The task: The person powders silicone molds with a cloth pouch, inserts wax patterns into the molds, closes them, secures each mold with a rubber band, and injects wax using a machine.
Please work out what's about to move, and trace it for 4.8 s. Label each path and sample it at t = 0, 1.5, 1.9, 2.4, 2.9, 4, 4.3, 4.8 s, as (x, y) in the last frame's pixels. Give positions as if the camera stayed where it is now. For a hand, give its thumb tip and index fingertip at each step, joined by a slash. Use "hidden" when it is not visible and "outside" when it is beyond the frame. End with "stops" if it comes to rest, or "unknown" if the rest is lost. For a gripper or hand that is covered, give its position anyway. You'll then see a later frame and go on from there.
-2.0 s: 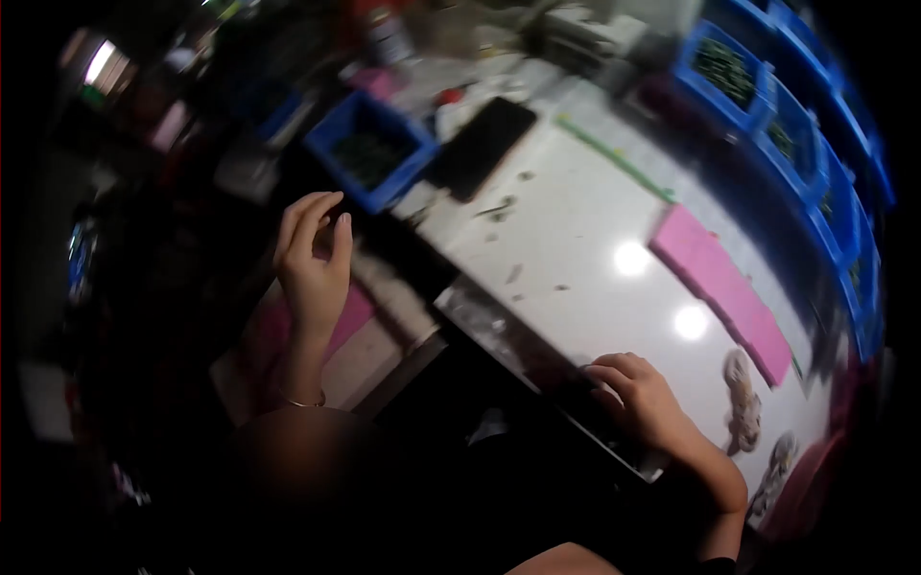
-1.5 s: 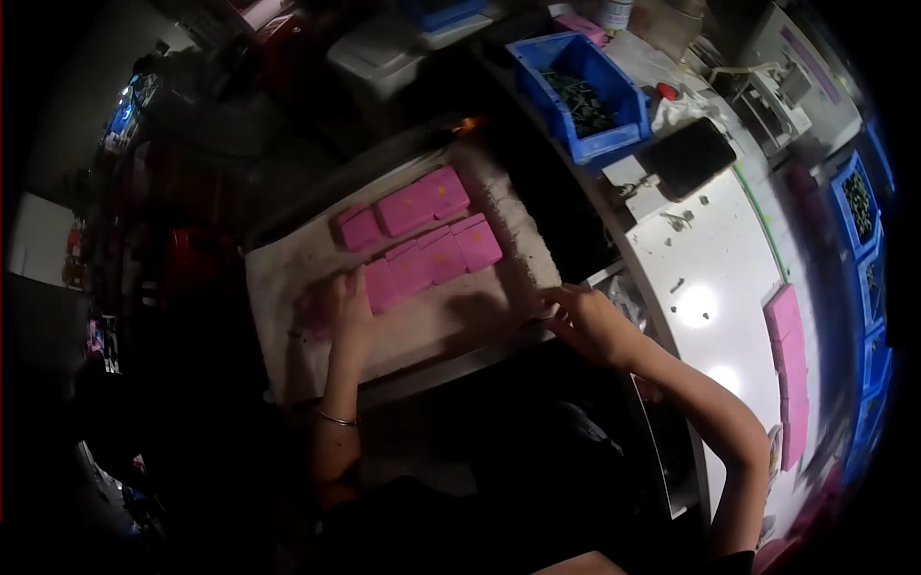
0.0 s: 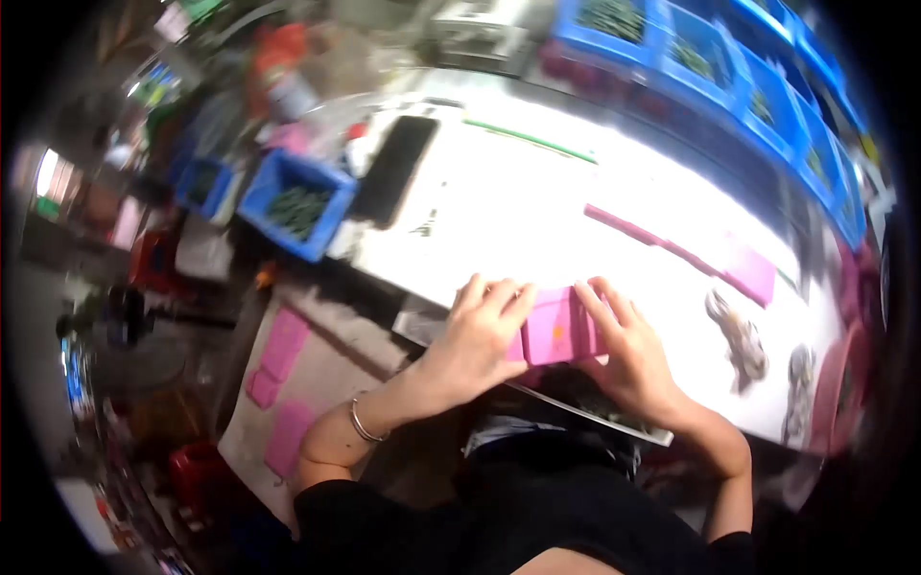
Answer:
pink silicone mold: (587, 322) (695, 323) (691, 327) (680, 345) (701, 318) (718, 307) (706, 312) (719, 337)
pink silicone mold: (550, 326) (659, 267) stops
pink silicone mold: (514, 333) (622, 250) stops
green wax ring pattern: hidden hidden hidden hidden hidden (716, 293) (714, 290) (758, 311)
left hand: (518, 359)/(536, 283) (696, 284)/(696, 314) (698, 298)/(690, 326) (695, 327)/(677, 354) (707, 288)/(704, 303) (697, 255)/(721, 295) (700, 250)/(715, 290) (766, 304)/(752, 283)
right hand: (583, 359)/(583, 283) (706, 329)/(718, 306) (712, 323)/(722, 311) (707, 318)/(708, 314) (684, 358)/(715, 285) (703, 388)/(709, 363) (732, 355)/(743, 329) (714, 279)/(695, 282)

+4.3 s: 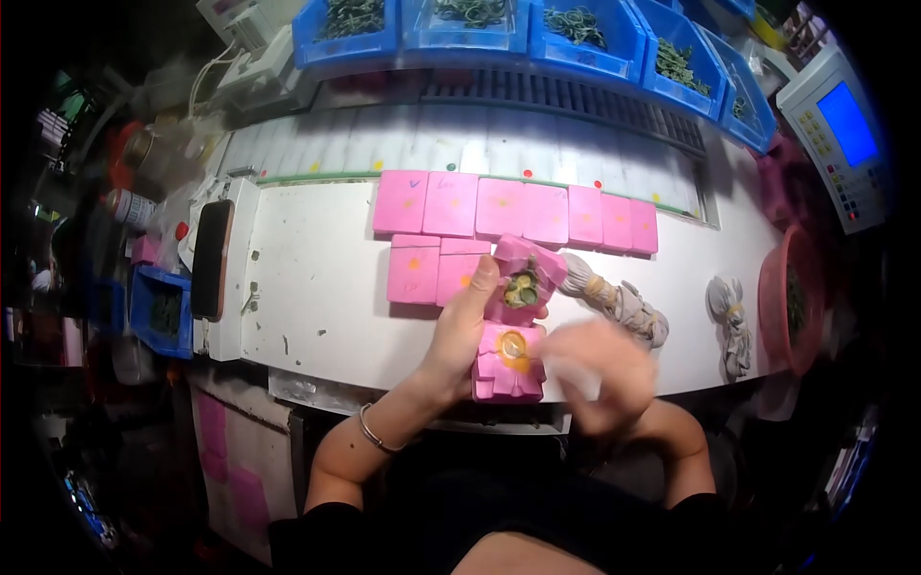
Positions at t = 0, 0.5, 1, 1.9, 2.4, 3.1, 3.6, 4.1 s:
pink silicone mold: (515, 319) (526, 354) (522, 351) (514, 354) (526, 357) (526, 360) (519, 362) (519, 364)
green wax ring pattern: (522, 289) (562, 322) (551, 304) hidden hidden hidden (554, 336) (556, 340)
left hand: (479, 253)/(534, 283) (546, 328)/(567, 271) (533, 276)/(557, 272) (527, 290)/(540, 283) (544, 293)/(554, 289) (542, 297)/(561, 299) (540, 313)/(557, 308) (546, 313)/(560, 317)
right hand: (549, 373)/(540, 351) (532, 267)/(504, 281) (525, 331)/(556, 286) (523, 327)/(538, 303) (544, 322)/(557, 313) (552, 324)/(565, 323) (575, 318)/(569, 289) (568, 323)/(566, 309)

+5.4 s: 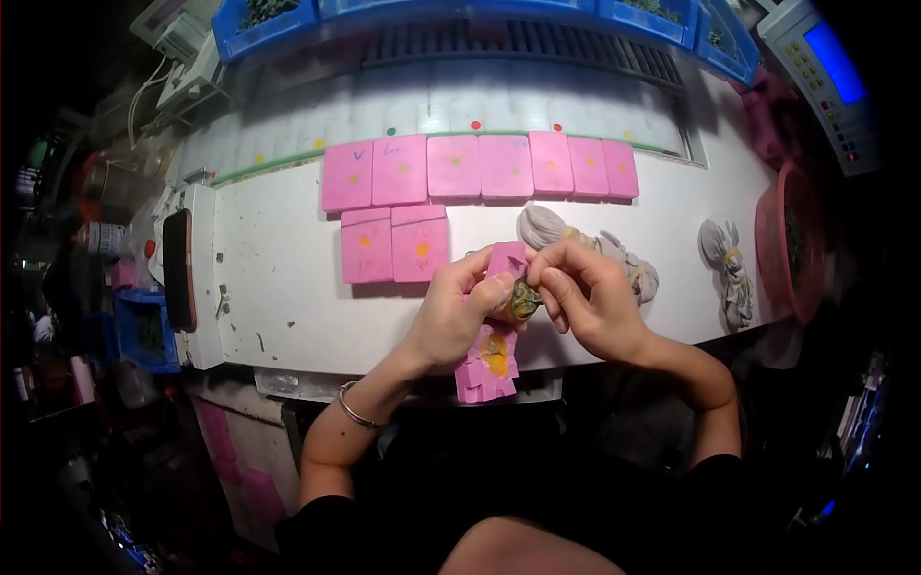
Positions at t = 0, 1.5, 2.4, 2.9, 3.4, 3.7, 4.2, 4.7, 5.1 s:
pink silicone mold: (495, 328) (502, 302) (497, 253) (487, 291) (490, 288) (510, 289) (508, 280) (492, 275) (481, 280)
green wax ring pattern: (524, 298) (607, 155) hidden hidden hidden hidden hidden hidden hidden
large tied cloth powder pouch: (593, 249) (593, 249) (593, 249) (593, 249) (564, 240) (533, 256) (543, 243) (561, 260) (538, 265)
left hand: (508, 269)/(530, 263) (494, 299)/(487, 272) (460, 226)/(519, 229) (447, 224)/(504, 245) (447, 225)/(500, 244) (471, 221)/(520, 232) (481, 211)/(534, 230) (484, 240)/(487, 225) (441, 267)/(458, 222)
right hand: (542, 277)/(536, 283) (624, 137)/(630, 131) (541, 295)/(527, 230) (529, 368)/(509, 356) (588, 272)/(563, 219) (567, 294)/(542, 246) (570, 282)/(546, 248) (580, 290)/(558, 261) (558, 306)/(540, 265)

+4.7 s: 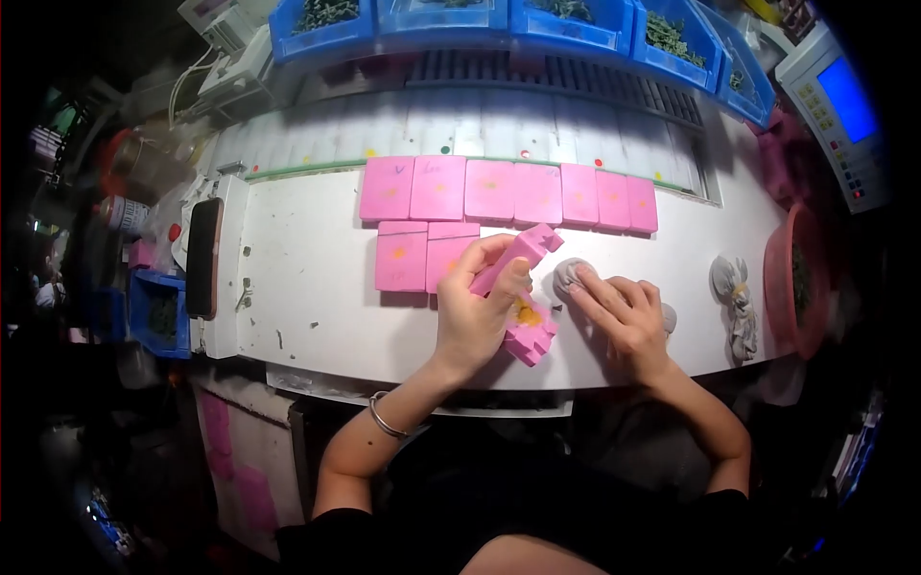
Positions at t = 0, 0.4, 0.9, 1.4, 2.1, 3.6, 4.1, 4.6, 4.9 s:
pink silicone mold: (524, 292) (517, 294) (503, 279) (492, 267) (498, 271) (527, 298) (554, 298) (517, 313) (474, 326)
black rubber band: hidden hidden hidden (519, 265) (519, 265) (519, 265) (519, 265) (519, 265) (494, 237)
large tied cloth powder pouch: (584, 285) (566, 286) (531, 306) (523, 318) (538, 287) (655, 319) stops
left hand: (522, 258)/(521, 246) (486, 277)/(497, 240) (494, 281)/(466, 215) (436, 221)/(486, 220) (466, 233)/(474, 207) (469, 263)/(516, 248) (533, 327)/(546, 283) (520, 320)/(509, 280) (454, 314)/(468, 285)
right hand: (599, 314)/(582, 285) (580, 326)/(568, 286) (591, 342)/(548, 291) (553, 359)/(525, 317) (574, 355)/(536, 296) (565, 361)/(556, 337) (565, 329)/(570, 268) (552, 288)/(541, 259) (510, 249)/(508, 240)

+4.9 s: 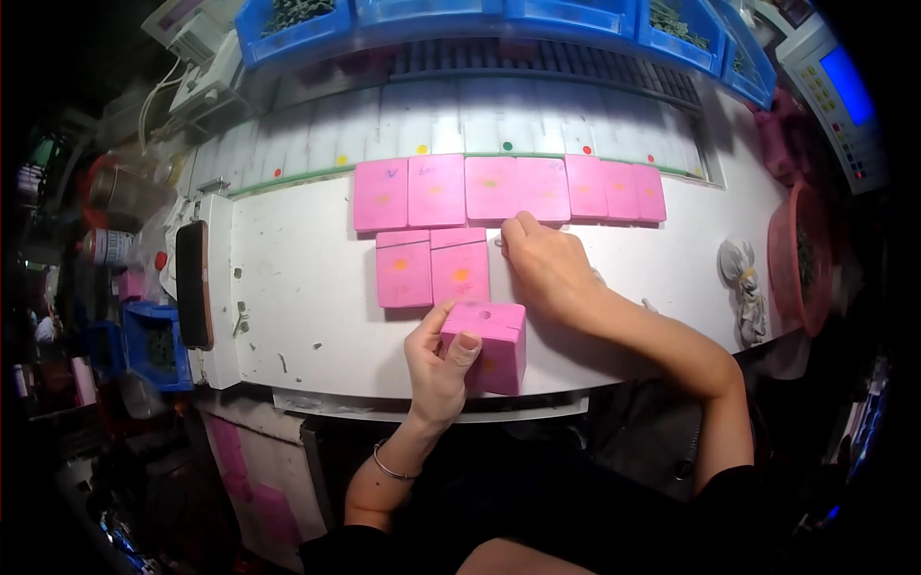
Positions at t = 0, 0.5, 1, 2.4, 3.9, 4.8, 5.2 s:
pink silicone mold: (491, 344) (498, 360) (538, 365) (567, 334) (448, 292) (214, 136) (208, 138)
black rubber band: (502, 243) (501, 307) (547, 297) (585, 332) hidden hidden hidden
left hand: (471, 336)/(478, 297) (503, 357)/(507, 304) (545, 356)/(543, 304) (540, 279)/(546, 224) (431, 272)/(466, 235) (225, 131)/(206, 133) (277, 124)/(247, 107)
right hand: (517, 251)/(515, 241) (516, 306)/(522, 309) (556, 292)/(556, 287) (554, 335)/(544, 286) (857, 154)/(858, 141) (787, 135)/(784, 129) (589, 155)/(577, 113)

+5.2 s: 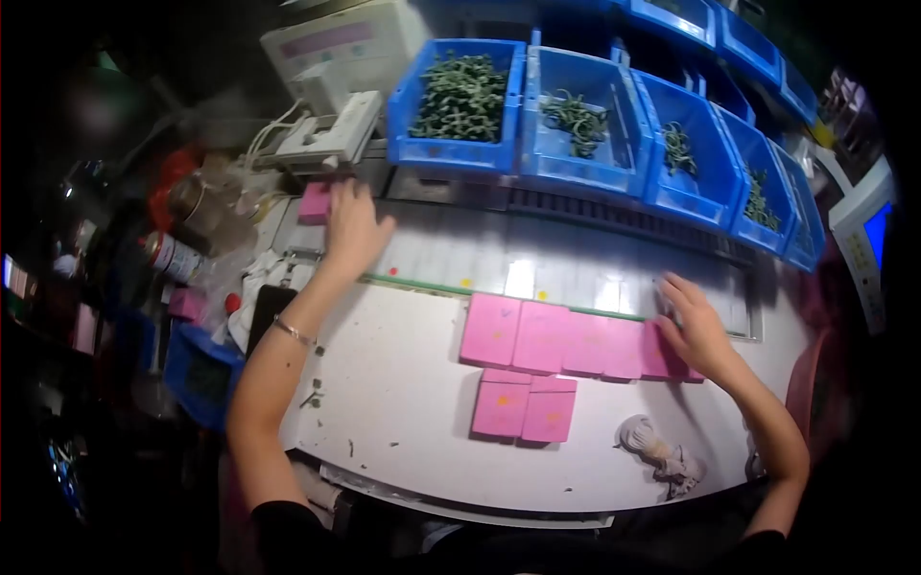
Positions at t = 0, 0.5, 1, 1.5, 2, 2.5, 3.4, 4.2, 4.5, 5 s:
pink silicone mold: (548, 410) (548, 410) (548, 410) (548, 410) (548, 410) (548, 410) (548, 410) (548, 410) (548, 410) (571, 459)
row of pink silicone molds: hidden hidden hidden (545, 203) (548, 199) (467, 352) (299, 549) (303, 538) stops
left hand: (390, 215)/(362, 186) (495, 170)/(482, 139) (514, 161)/(510, 122) (534, 209)/(517, 154) (542, 227)/(526, 154) (453, 409)/(416, 334) (316, 560)/(275, 546) (311, 556)/(278, 539) (355, 528)/(343, 509) (557, 430)/(607, 437)
right hand: (666, 322)/(666, 284) (600, 192)/(610, 180) (594, 192)/(604, 175) (568, 213)/(579, 184) (562, 227)/(572, 183) (514, 398)/(477, 323) (313, 549)/(272, 533) (326, 541)/(295, 520) (527, 433)/(529, 387) (575, 504)/(601, 455)

